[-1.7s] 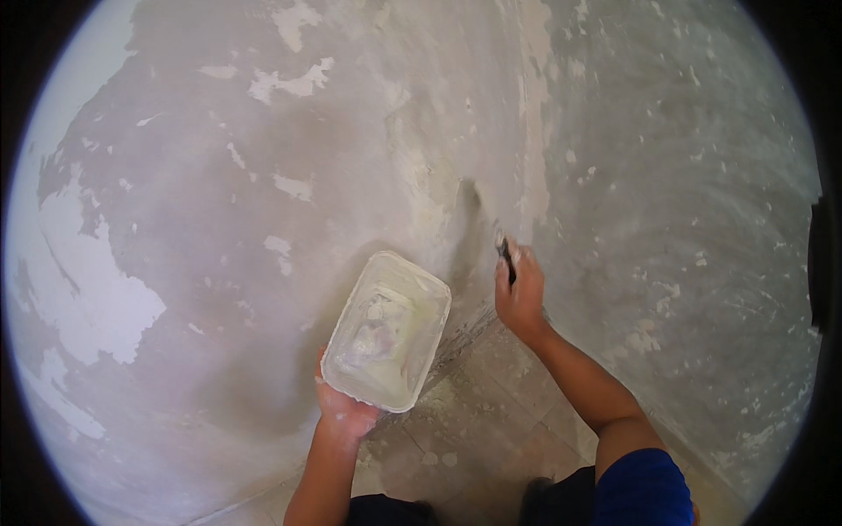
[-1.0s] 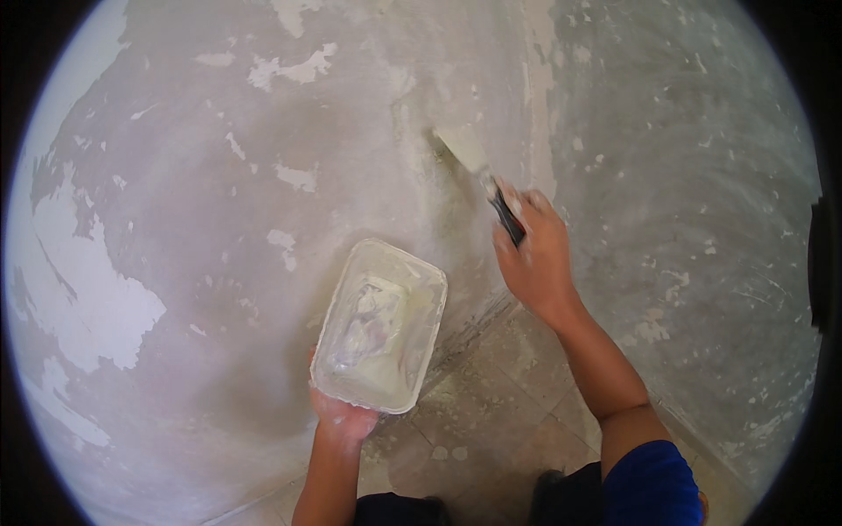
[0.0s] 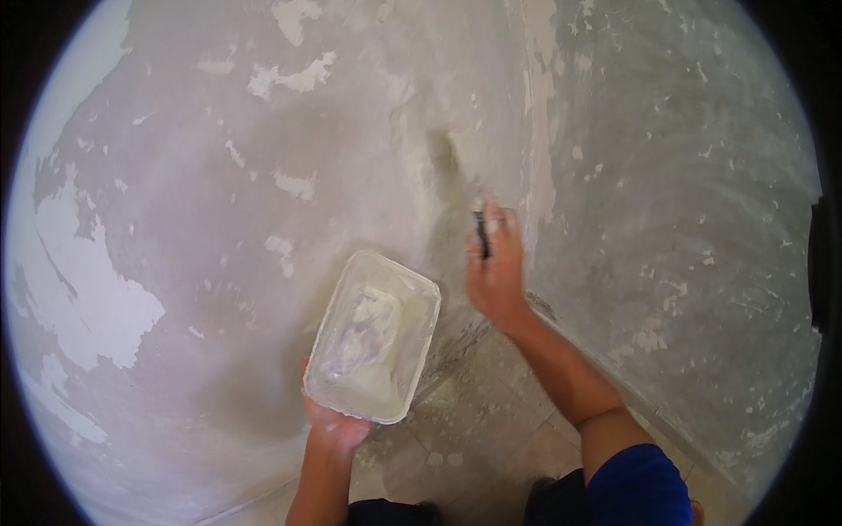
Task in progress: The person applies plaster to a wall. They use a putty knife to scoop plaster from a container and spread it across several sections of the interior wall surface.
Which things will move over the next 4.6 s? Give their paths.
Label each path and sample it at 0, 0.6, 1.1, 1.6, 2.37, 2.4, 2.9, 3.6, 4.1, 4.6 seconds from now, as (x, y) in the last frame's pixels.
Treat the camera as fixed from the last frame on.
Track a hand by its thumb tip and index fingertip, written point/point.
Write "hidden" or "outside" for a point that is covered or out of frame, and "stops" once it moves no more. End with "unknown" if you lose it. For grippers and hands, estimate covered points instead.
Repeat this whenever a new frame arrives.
white plastic plaster tub: (372, 337) (379, 338) (350, 347) (345, 351) (356, 343) (356, 342) (361, 347) (397, 338) (376, 331) (370, 330)
putty knife with black and red handle: (476, 200) (493, 224) (445, 216) (478, 201) (478, 204) (473, 201) (457, 272) (455, 334) (465, 363) (507, 340)
left hand: (305, 354)/(346, 330) (313, 354)/(353, 330) (290, 371)/(332, 349) (284, 382)/(321, 360) (293, 373)/(331, 348) (293, 372)/(331, 347) (299, 367)/(333, 344) (339, 348)/(376, 330) (314, 350)/(355, 319) (317, 351)/(351, 320)
right hand: (474, 236)/(490, 193) (497, 267)/(503, 232) (446, 263)/(456, 221) (475, 247)/(489, 204) (480, 246)/(494, 204) (475, 241)/(489, 198) (471, 309)/(474, 272) (468, 336)/(467, 353) (478, 364)/(478, 379) (519, 340)/(513, 346)

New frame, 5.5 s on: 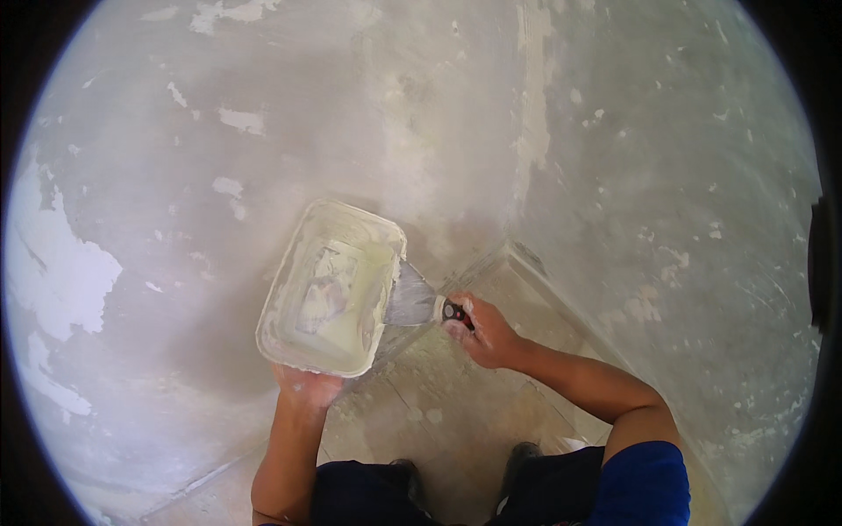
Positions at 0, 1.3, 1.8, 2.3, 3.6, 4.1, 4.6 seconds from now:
white plastic plaster tub: (333, 288) (370, 295) (373, 281) (430, 279) (143, 246) (55, 355) (93, 333)
putty knife with black and red handle: (432, 308) (448, 351) (429, 355) (526, 125) hidden hidden hidden
left hand: (278, 309)/(311, 280) (318, 291)/(343, 283) (322, 296)/(340, 289) (361, 272)/(412, 253) (81, 348)/(117, 241) unknown
right hand: (446, 326)/(447, 304) (467, 351)/(481, 383) (451, 341)/(451, 390) (558, 120)/(534, 172) unknown

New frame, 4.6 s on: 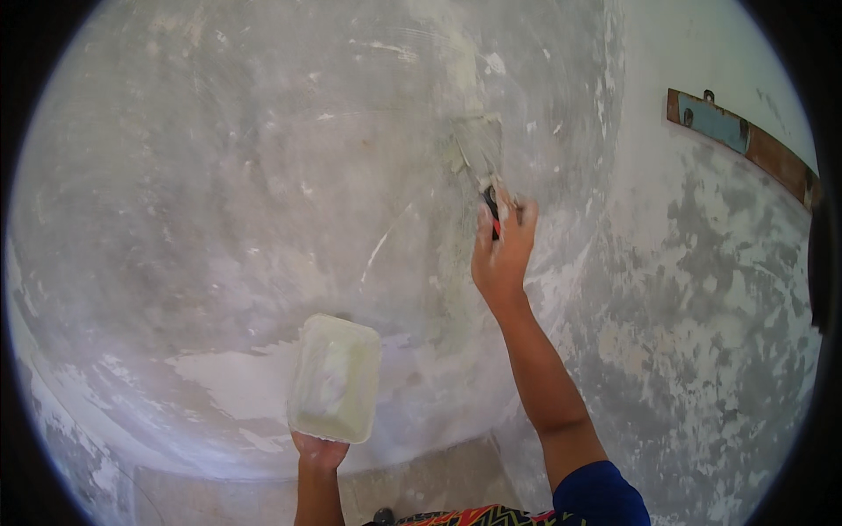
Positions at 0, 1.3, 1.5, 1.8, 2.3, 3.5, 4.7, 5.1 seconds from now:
white plastic plaster tub: (334, 379) (328, 385) (334, 384) (335, 388) (332, 389) (354, 370) (460, 376) (437, 380)
putty knife with black and red handle: (487, 181) (472, 296) (478, 222) (467, 288) (472, 247) (462, 317) (529, 367) (506, 366)
left hand: (297, 392)/(320, 370) (292, 392)/(316, 375) (301, 392)/(325, 377) (299, 394)/(324, 379) (298, 396)/(323, 381) (304, 381)/(329, 368) (407, 370)/(436, 368) (385, 380)/(413, 374)
right hand: (480, 213)/(498, 183) (462, 319)/(478, 299) (477, 254)/(491, 225) (463, 313)/(473, 289) (466, 276)/(481, 251) (481, 335)/(457, 328) (542, 390)/(546, 371) (516, 385)/(519, 369)

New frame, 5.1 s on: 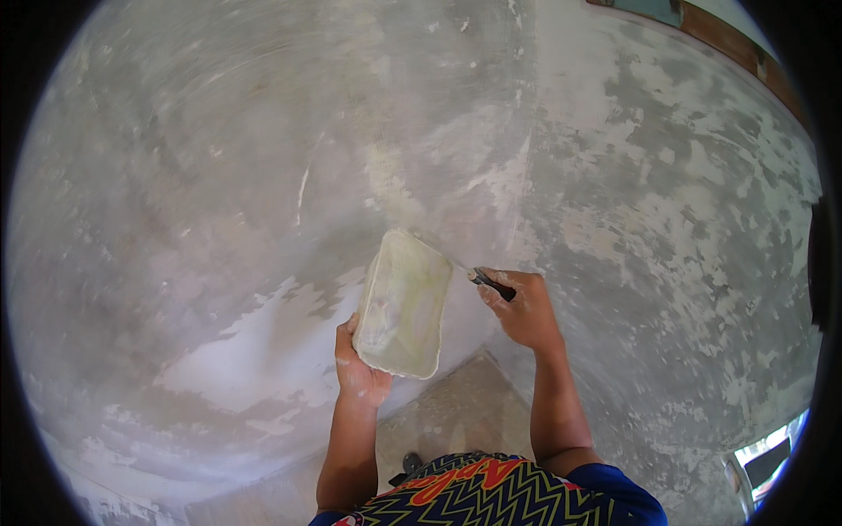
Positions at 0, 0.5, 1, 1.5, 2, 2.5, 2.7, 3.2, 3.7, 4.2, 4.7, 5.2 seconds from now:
white plastic plaster tub: (403, 305) (356, 316) (373, 319) (351, 276) (233, 173) (196, 134) (200, 134) (199, 155) (191, 161) (204, 172) (187, 177) (183, 183)
putty knife with black and red handle: (468, 272) (462, 286) (431, 301) (442, 208) (375, 74) (380, 54) (381, 54) (384, 42) (379, 114) (389, 49) outside (350, 57)
left hand: (351, 320)/(376, 305) (310, 339)/(333, 316) (337, 336)/(352, 321) (298, 293)/(335, 272) (177, 202)/(229, 164) (144, 163)/(189, 125) (148, 170)/(194, 134) (153, 191)/(187, 156) (137, 202)/(174, 163) (146, 204)/(188, 163) (133, 210)/(172, 169) (125, 229)/(165, 182)
right hand: (484, 290)/(483, 272) (478, 294)/(462, 303) (451, 306)/(439, 316) (466, 208)/(439, 221) (379, 109)/(386, 73) (383, 95)/(398, 60) (385, 91)/(402, 59) (387, 72)/(403, 44) (381, 151)/(396, 118) (403, 79)/(412, 68) outside (360, 94)/(360, 56)

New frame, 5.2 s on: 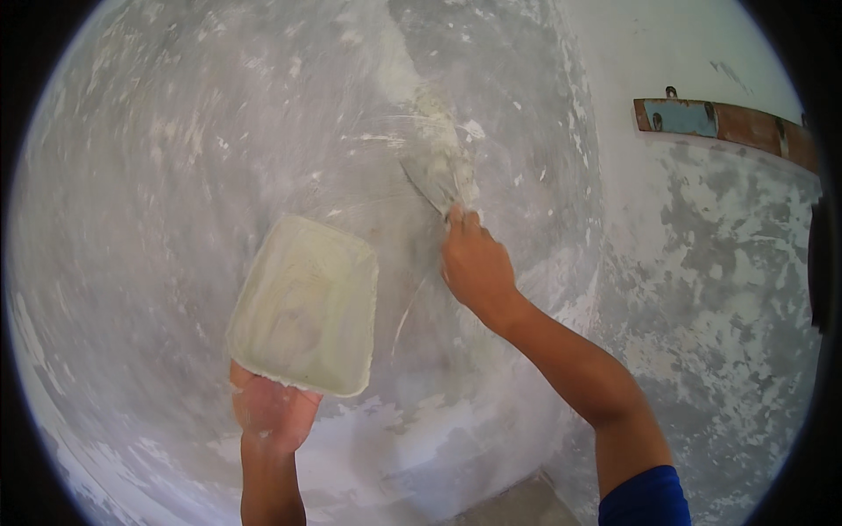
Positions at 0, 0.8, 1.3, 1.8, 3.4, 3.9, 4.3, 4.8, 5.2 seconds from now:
white plastic plaster tub: (305, 306) (335, 307) (393, 382) (471, 480) (539, 508) (512, 503) (517, 512) (516, 523) outside
putty knife with black and red handle: (451, 209) (489, 165) (518, 316) (544, 460) (595, 490) (596, 485) (581, 498) (567, 498) (527, 457)
left hand: (243, 329)/(286, 299) (272, 323)/(314, 295) (331, 401)/(366, 381) (425, 483)/(457, 474) (506, 508)/(522, 504) (479, 505)/(498, 498) (486, 513)/(500, 508) outside/(495, 521) outside/(428, 522)
right hand: (459, 245)/(460, 209) (511, 188)/(514, 173) (541, 339)/(536, 323) (551, 472)/(547, 466) (600, 499)/(599, 490) (602, 491)/(594, 498) (591, 499)/(583, 506) (578, 496)/(567, 502) (521, 470)/(522, 472)

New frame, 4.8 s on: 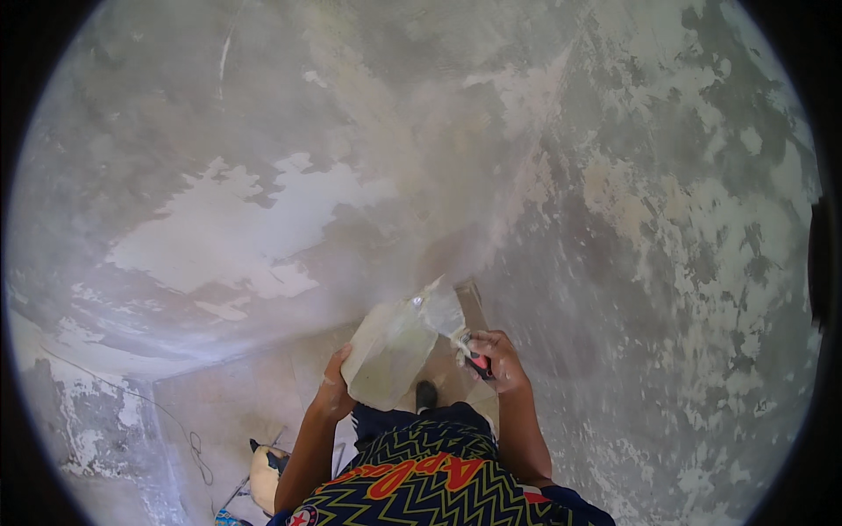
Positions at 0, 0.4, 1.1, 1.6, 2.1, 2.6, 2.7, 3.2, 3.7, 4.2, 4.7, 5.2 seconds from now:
white plastic plaster tub: (392, 351) (312, 336) (250, 342) (257, 335) (256, 330) (247, 325) (249, 323) (240, 320) (236, 329) (238, 312) (241, 307) (241, 313)
putty knife with black and red handle: (459, 338) (435, 263) (346, 233) (415, 230) (425, 249) (376, 259) (412, 262) (364, 260) (402, 223) (434, 260) (406, 274) (393, 271)
left hand: (344, 344)/(372, 341) (269, 342)/(296, 327) (221, 354)/(238, 334) (227, 344)/(245, 325) (225, 342)/(243, 322) (224, 337)/(239, 317) (228, 332)/(243, 312) (218, 333)/(232, 312) (212, 341)/(226, 321) (212, 322)/(229, 302) stops
right hand: (472, 342)/(459, 344) (425, 278)/(425, 280) (319, 254)/(352, 241) (396, 244)/(404, 239) (397, 265)/(415, 254) (363, 288)/(384, 265) (397, 278)/(410, 270) (354, 289)/(371, 265) (372, 230)/(396, 230) (411, 270)/(423, 268) (397, 292)/(400, 292) (395, 289)/(401, 273)

